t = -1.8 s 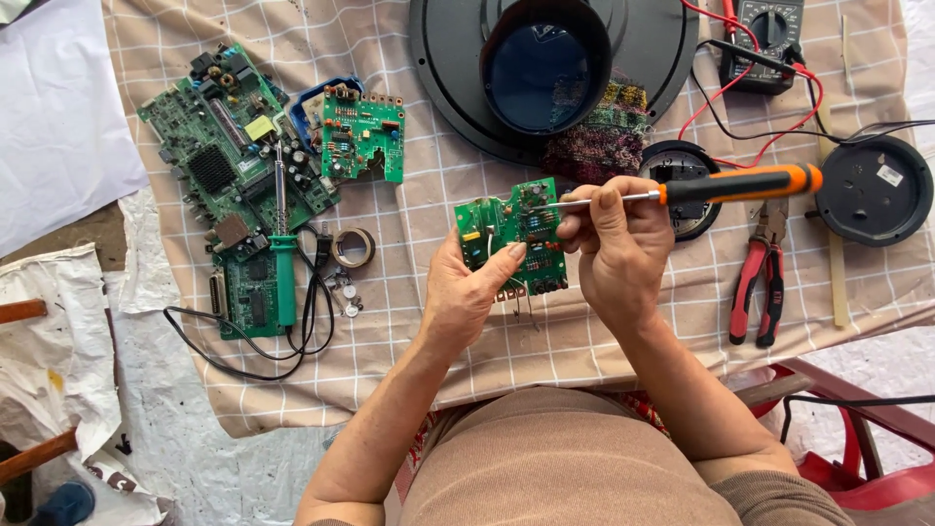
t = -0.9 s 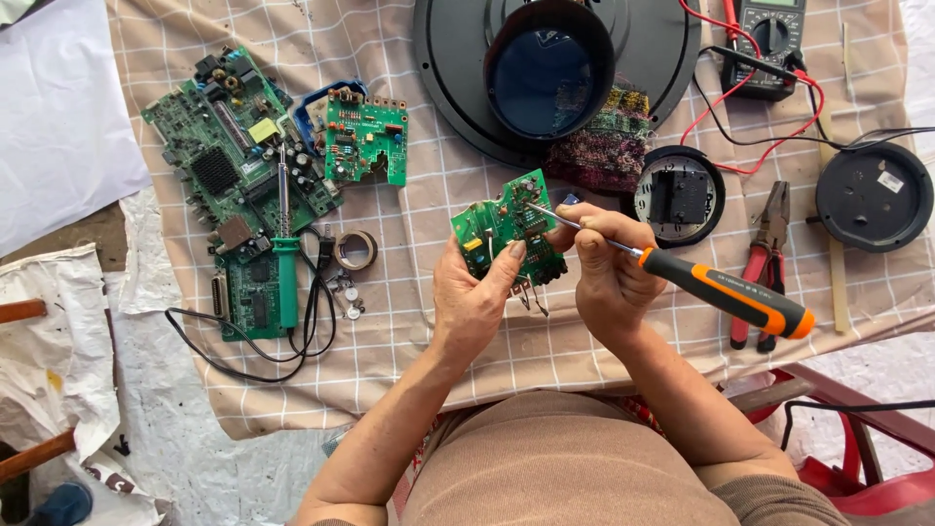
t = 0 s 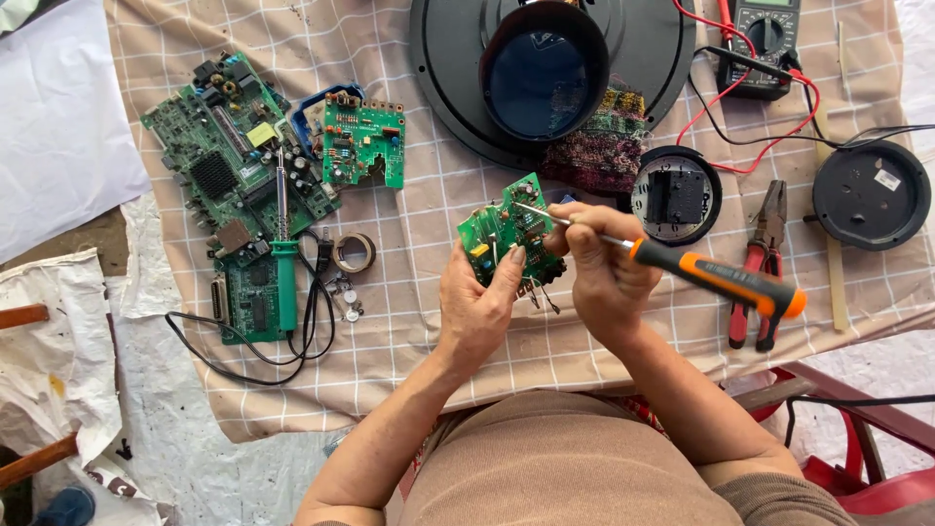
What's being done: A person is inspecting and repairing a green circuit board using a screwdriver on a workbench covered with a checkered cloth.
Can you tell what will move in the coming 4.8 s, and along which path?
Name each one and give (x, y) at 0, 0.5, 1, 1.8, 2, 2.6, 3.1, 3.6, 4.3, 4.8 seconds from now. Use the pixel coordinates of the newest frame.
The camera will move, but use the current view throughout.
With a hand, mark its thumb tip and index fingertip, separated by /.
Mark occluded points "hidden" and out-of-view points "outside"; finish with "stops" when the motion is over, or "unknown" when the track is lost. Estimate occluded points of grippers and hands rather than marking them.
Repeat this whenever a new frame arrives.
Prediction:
small green circuit board with white wire: (513, 240) (512, 240) (518, 245) (523, 247) (520, 247) (518, 254) (517, 256) (518, 258) (513, 240) (499, 221)
orange and black screwdriver: (653, 254) (663, 246) (649, 286) (694, 249) (709, 254) (697, 247) (727, 278) (727, 207) (719, 246) (651, 303)
left hand: (522, 247)/(509, 231) (521, 248)/(510, 229) (529, 254)/(518, 243) (532, 259)/(523, 239) (529, 255)/(518, 230) (522, 264)/(509, 237) (520, 258)/(509, 237) (517, 265)/(506, 236) (495, 236)/(496, 218) (466, 236)/(478, 221)
right hand: (575, 227)/(574, 227) (585, 224)/(578, 221) (572, 240)/(570, 245) (608, 225)/(604, 224) (620, 223)/(616, 224) (608, 224)/(602, 228) (641, 245)/(635, 242) (648, 199)/(634, 209) (629, 216)/(621, 226) (554, 279)/(560, 280)

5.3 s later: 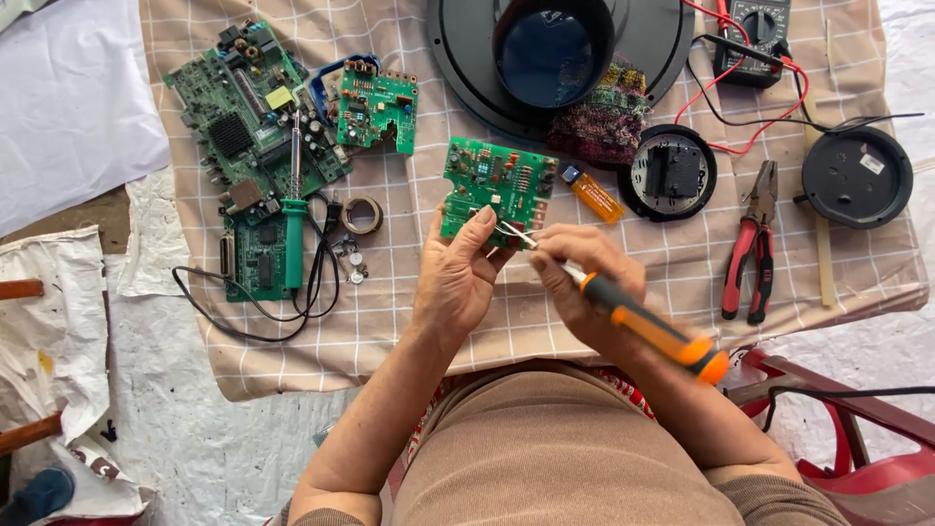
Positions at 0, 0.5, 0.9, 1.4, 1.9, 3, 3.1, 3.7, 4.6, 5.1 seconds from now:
small green circuit board with white wire: (497, 193) (492, 196) (477, 193) (481, 191) (475, 193) (503, 187) (506, 187) stops
orange and black screwdriver: (605, 294) (627, 316) (579, 335) (610, 328) (601, 328) (655, 329) (662, 332) (677, 321) (659, 321) (683, 320)
left hand: (488, 210)/(474, 195) (496, 226)/(470, 192) (485, 228)/(450, 194) (486, 226)/(450, 189) (492, 238)/(456, 210) (493, 218)/(478, 192) (494, 219)/(482, 197) (501, 223)/(496, 204) (504, 222)/(494, 200) (502, 219)/(489, 195)
right hand: (529, 256)/(538, 252) (556, 265)/(566, 258) (521, 282)/(528, 278) (552, 272)/(545, 298) (549, 271)/(547, 305) (576, 271)/(571, 303) (580, 275)/(579, 309) (602, 273)/(595, 276) (599, 275)/(576, 293) (607, 262)/(607, 305)

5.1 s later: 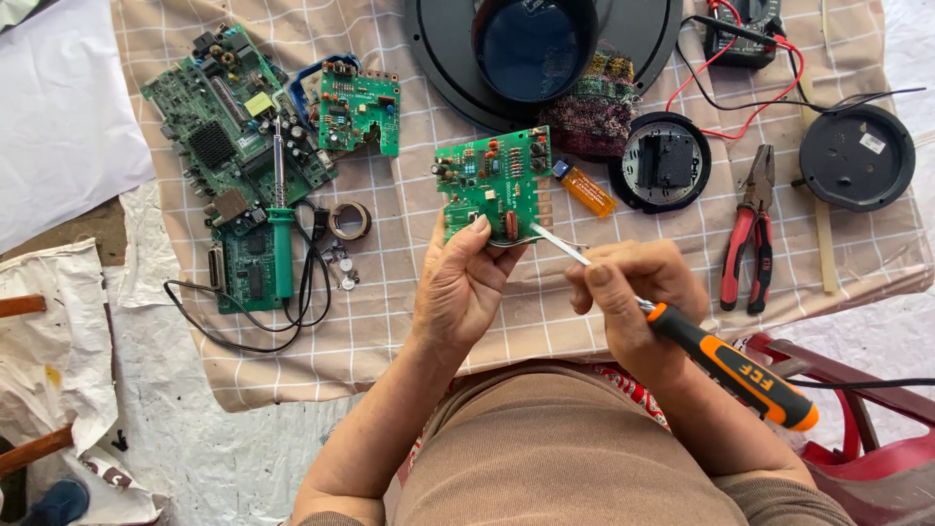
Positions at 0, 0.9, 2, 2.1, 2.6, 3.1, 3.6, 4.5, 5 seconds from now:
small green circuit board with white wire: (494, 186) (488, 202) (493, 207) (502, 212) (506, 212) (519, 221) (507, 220) (508, 218) (523, 228)
orange and black screwdriver: (671, 323) (645, 323) (614, 330) (608, 326) (635, 311) (663, 275) (694, 279) (692, 286) (667, 298)
left hand: (485, 221)/(472, 197) (494, 246)/(454, 208) (500, 251)/(460, 209) (507, 249)/(468, 204) (505, 253)/(467, 208) (510, 257)/(478, 211) (495, 258)/(461, 211) (498, 250)/(471, 208) (517, 259)/(485, 211)
right hand: (590, 265)/(593, 308) (560, 275)/(556, 304) (555, 265)/(553, 288) (548, 264)/(547, 281) (568, 249)/(566, 268) (588, 227)/(575, 244) (610, 221)/(606, 245) (612, 236)/(610, 249) (583, 246)/(583, 280)

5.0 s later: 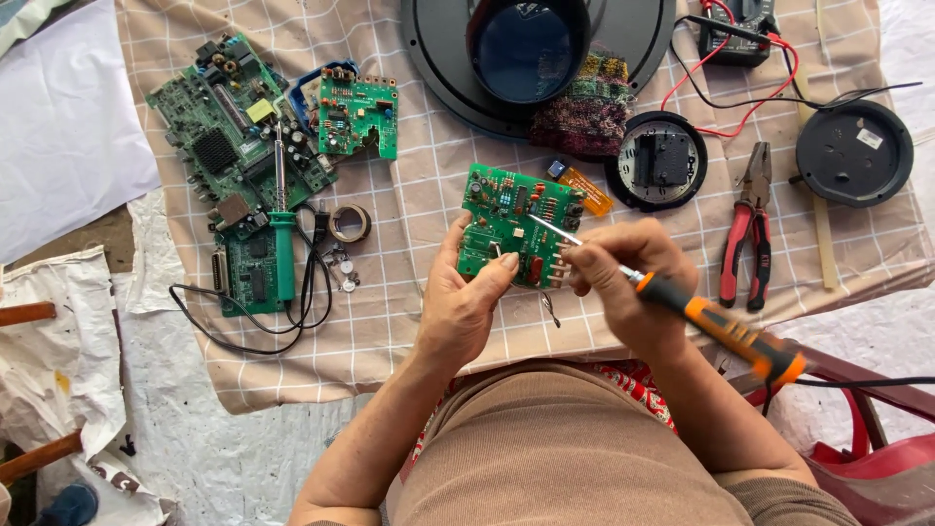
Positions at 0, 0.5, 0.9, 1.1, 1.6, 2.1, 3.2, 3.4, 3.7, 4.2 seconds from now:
small green circuit board with white wire: (519, 226) (518, 227) (526, 228) (530, 230) (534, 235) (536, 238) (533, 238) (526, 238) (511, 225) (472, 159)
orange and black screwdriver: (659, 292) (662, 285) (677, 268) (677, 278) (669, 285) (638, 312) (687, 276) (690, 263) (653, 244) (627, 169)
left hand: (513, 257)/(481, 211) (522, 264)/(485, 219) (519, 265)/(487, 216) (527, 267)/(495, 217) (532, 272)/(502, 222) (534, 275)/(505, 223) (523, 274)/(502, 223) (518, 271)/(498, 219) (503, 240)/(486, 201) (460, 165)/(454, 145)
right hand: (576, 242)/(576, 276) (573, 234)/(568, 264) (601, 228)/(605, 246) (593, 242)/(601, 254) (586, 247)/(589, 260) (573, 263)/(576, 276) (593, 229)/(590, 243) (600, 221)/(596, 237) (573, 211)/(581, 213) (566, 156)/(562, 154)

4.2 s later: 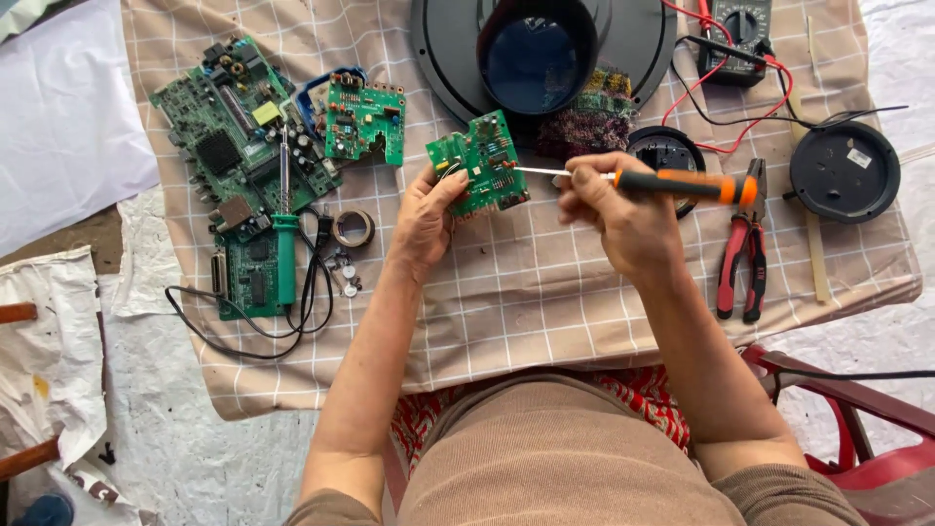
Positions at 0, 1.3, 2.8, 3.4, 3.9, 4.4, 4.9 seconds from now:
orange and black screwdriver: (633, 180) (621, 92) (620, 89) (619, 99) stops
left hand: (467, 171)/(461, 153) (454, 147)/(468, 146) (451, 147)/(471, 147) (446, 146)/(462, 158) stops
right hand: (574, 165)/(569, 163) (566, 110)/(572, 111) (606, 92)/(622, 63) (622, 82)/(625, 87) (626, 87)/(629, 92) (631, 89)/(636, 93) (624, 93)/(631, 96)

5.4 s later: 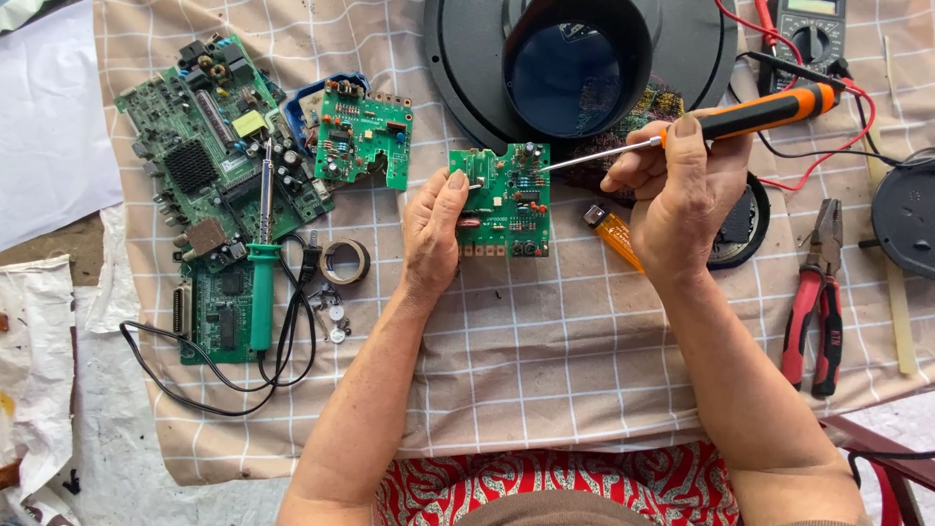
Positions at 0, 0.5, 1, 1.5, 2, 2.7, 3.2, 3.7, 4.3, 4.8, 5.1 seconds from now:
right hand: (685, 116)/(691, 124) (682, 112)/(679, 122) (695, 127)/(701, 128) (687, 131)/(696, 133) (673, 124)/(685, 133) (698, 122)/(695, 134) (678, 128)/(688, 135) (669, 121)/(678, 133) (684, 117)/(685, 129) (680, 124)/(684, 139) (674, 125)/(680, 141)

